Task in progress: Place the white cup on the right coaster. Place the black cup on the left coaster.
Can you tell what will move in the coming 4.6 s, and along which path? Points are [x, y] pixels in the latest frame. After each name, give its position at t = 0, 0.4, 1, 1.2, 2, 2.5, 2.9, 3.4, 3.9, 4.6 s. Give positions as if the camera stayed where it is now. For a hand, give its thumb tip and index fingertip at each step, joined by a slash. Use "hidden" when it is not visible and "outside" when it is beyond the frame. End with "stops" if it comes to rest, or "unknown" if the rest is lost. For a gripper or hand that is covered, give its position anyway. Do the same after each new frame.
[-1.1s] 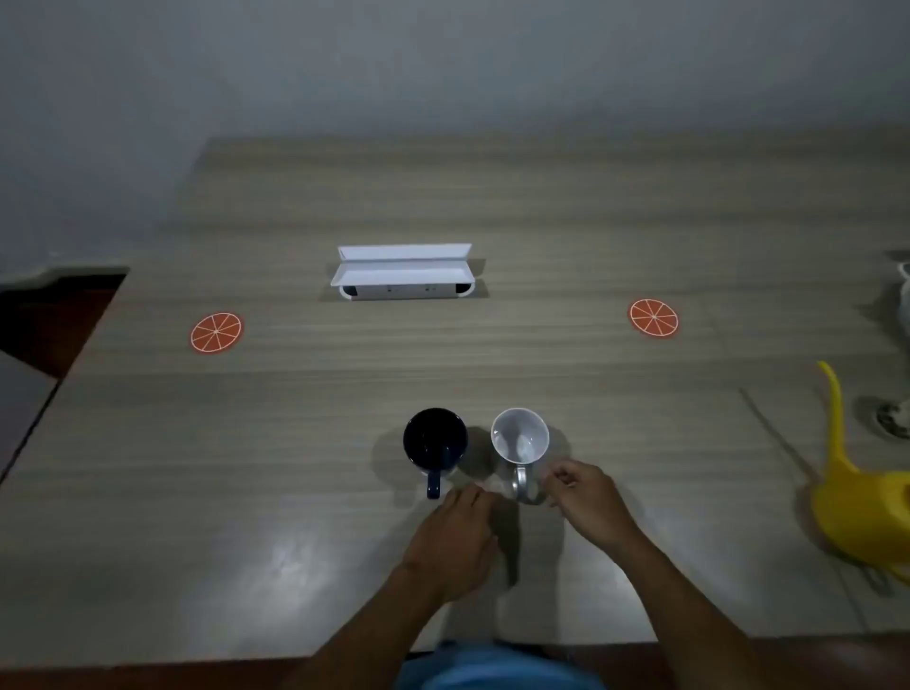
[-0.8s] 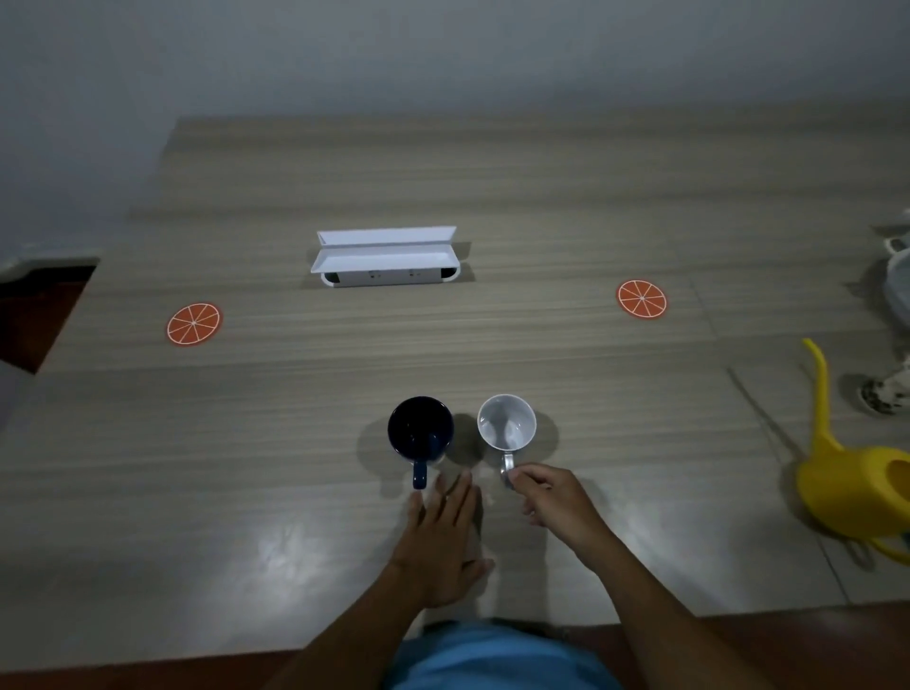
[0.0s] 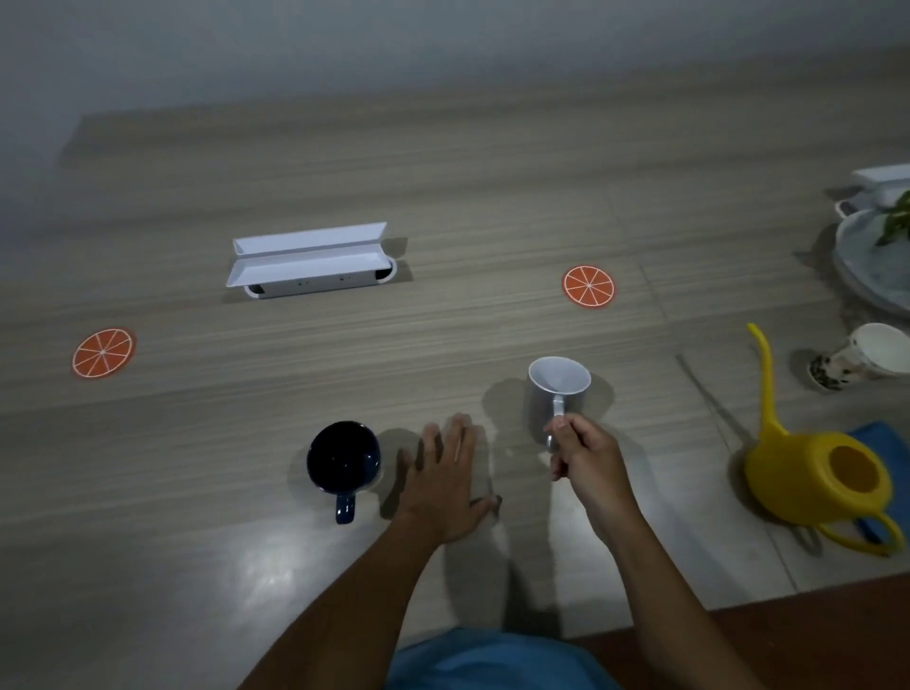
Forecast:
white cup: [556, 394] [588, 324] [611, 257] [612, 256] [598, 257] [602, 258] stops
left hand: [502, 495]/[469, 420] [543, 436]/[493, 369] [532, 419]/[494, 368] [530, 420]/[493, 371] [529, 418]/[492, 372] [529, 422]/[493, 372] [528, 422]/[492, 374] [528, 416]/[491, 369] [457, 522]/[446, 477] [349, 513]/[353, 511]
right hand: [559, 421]/[545, 439] [595, 358]/[582, 369] [616, 292]/[605, 296] [616, 287]/[604, 293] [606, 286]/[595, 290] [608, 288]/[597, 292] [606, 292]/[595, 293] [591, 381]/[591, 370] [506, 505]/[521, 467] [404, 543]/[442, 464]

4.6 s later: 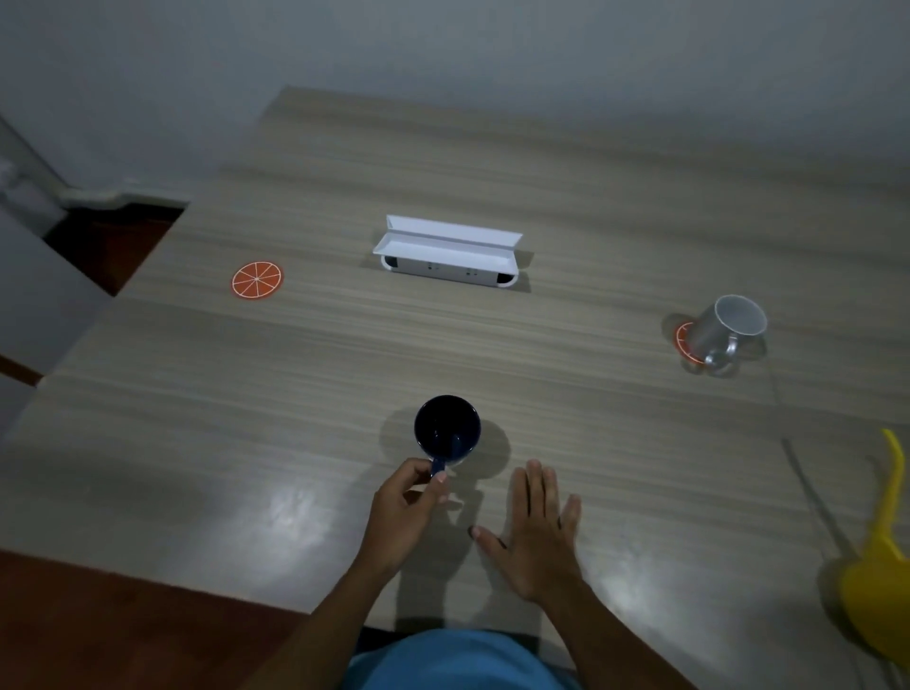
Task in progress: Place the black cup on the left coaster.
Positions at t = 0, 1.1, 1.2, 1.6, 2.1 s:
black cup: [448, 430] [251, 307] [244, 291] [238, 256] [238, 249]
left hand: [443, 477]/[446, 477] [234, 333]/[247, 335] [229, 318]/[242, 317] [224, 278]/[235, 278] [220, 267]/[229, 268]
right hand: [476, 524]/[526, 466] [311, 398]/[344, 361] [314, 399]/[344, 362] [318, 402]/[346, 363] [325, 403]/[349, 365]

